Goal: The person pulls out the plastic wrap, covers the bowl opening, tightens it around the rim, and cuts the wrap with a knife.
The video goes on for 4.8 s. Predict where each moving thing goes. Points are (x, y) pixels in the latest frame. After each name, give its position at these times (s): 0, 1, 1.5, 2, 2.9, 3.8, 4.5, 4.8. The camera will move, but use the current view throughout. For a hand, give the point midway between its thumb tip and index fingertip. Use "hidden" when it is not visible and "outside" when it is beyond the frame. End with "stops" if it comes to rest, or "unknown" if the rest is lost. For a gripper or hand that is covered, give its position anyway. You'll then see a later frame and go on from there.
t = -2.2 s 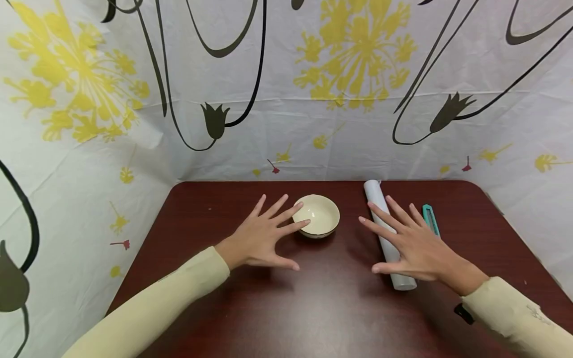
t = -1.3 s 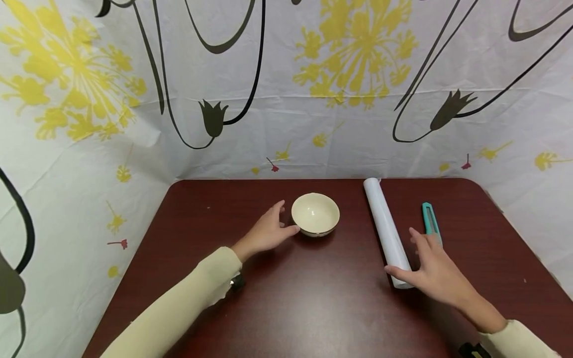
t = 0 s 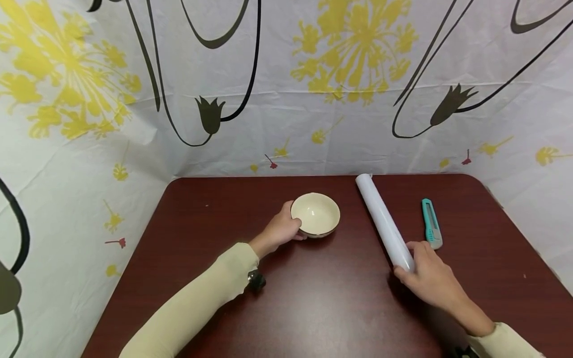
cream ceramic bowl: (315, 215) (324, 238) (331, 246) (336, 250) stops
white roll of plastic wrap: (386, 224) (353, 213) (340, 211) (331, 210) (323, 208) stops
left hand: (303, 212) (312, 231) (318, 238) (324, 242) (322, 229) (290, 200) stops
right hand: (406, 256) (388, 236) (380, 225) (374, 217) (365, 209) (367, 206) stops

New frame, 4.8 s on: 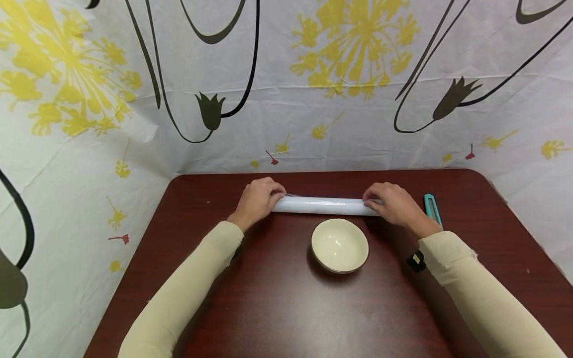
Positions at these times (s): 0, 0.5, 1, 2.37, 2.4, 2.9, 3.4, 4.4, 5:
left hand: (289, 193) (289, 191) (289, 187) (288, 168) (288, 167) (289, 158) (288, 148) (288, 138) (289, 166)
right hand: (370, 203) (371, 200) (374, 194) (383, 175) (383, 174) (387, 165) (390, 155) (401, 144) (419, 171)

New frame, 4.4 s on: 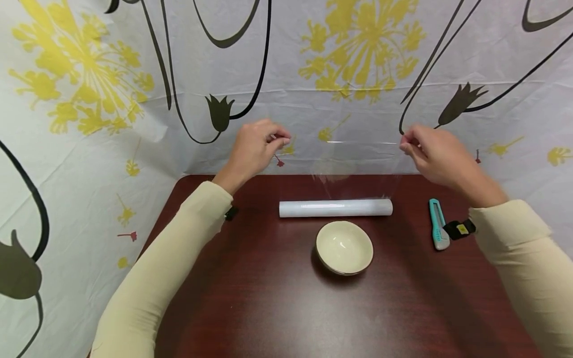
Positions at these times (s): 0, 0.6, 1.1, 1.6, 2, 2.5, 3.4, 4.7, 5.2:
left hand: (295, 139) (295, 166) (296, 190) (291, 219) (292, 248) (291, 276) (292, 303) (293, 289) (293, 277)
right hand: (407, 147) (424, 173) (436, 197) (444, 228) (447, 256) (442, 279) (423, 303) (397, 286) (392, 277)

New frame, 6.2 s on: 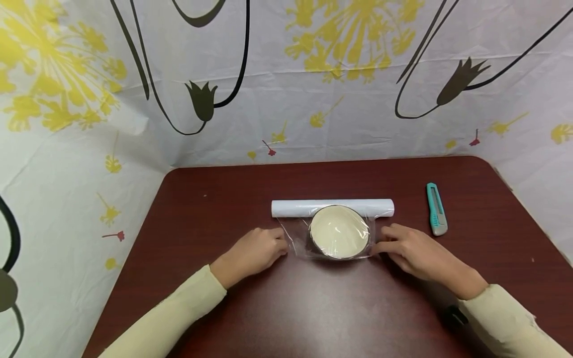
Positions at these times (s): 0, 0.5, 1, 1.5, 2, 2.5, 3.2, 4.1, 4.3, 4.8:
left hand: (291, 251) (302, 242) (308, 246) (309, 235) (307, 236) (310, 223) (313, 226) (321, 223) stops
right hand: (382, 252) (376, 247) (369, 248) (369, 248) (375, 246) (371, 240) (373, 229) (370, 223) (368, 225) (366, 228)

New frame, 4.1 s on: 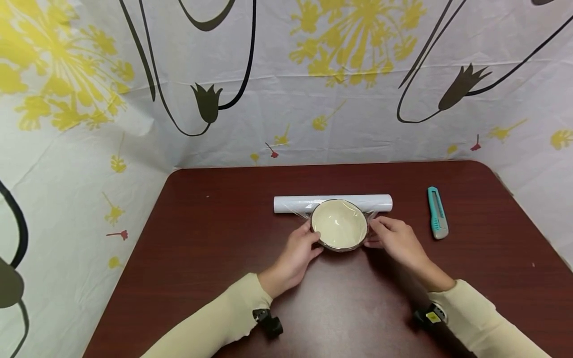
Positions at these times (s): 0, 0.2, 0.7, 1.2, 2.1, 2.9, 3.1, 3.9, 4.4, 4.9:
cream ceramic bowl: (339, 225) (338, 225) (337, 227) (332, 234) (320, 240) (316, 240) (316, 239) (314, 231) (316, 221) (316, 217)
white roll of plastic wrap: (333, 199) (333, 199) (333, 199) (334, 206) (336, 215) (343, 215) (347, 215) (358, 217) (364, 220) (367, 221)
left hand: (323, 225) (322, 224) (321, 226) (317, 231) (305, 234) (302, 229) (301, 228) (301, 212) (304, 201) (305, 195)
right hand: (372, 225) (370, 227) (368, 230) (392, 212) (383, 225) (382, 239) (384, 241) (377, 239) (373, 244) (370, 245)

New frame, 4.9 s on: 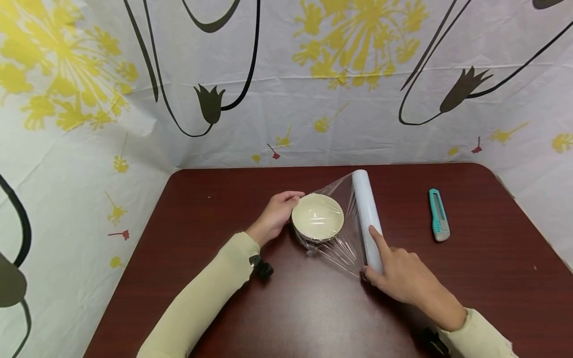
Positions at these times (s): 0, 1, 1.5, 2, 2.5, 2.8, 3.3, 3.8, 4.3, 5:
white roll of plastic wrap: (369, 223) (370, 225) (370, 225) (369, 225) (374, 227) (376, 227) (379, 228) (385, 228) (387, 229) (391, 229)
left hand: (307, 196) (317, 217) stops
right hand: (372, 247) (375, 237) (377, 236) (378, 233) (374, 232) (377, 232) (387, 227) (388, 228) (393, 224) (397, 223)

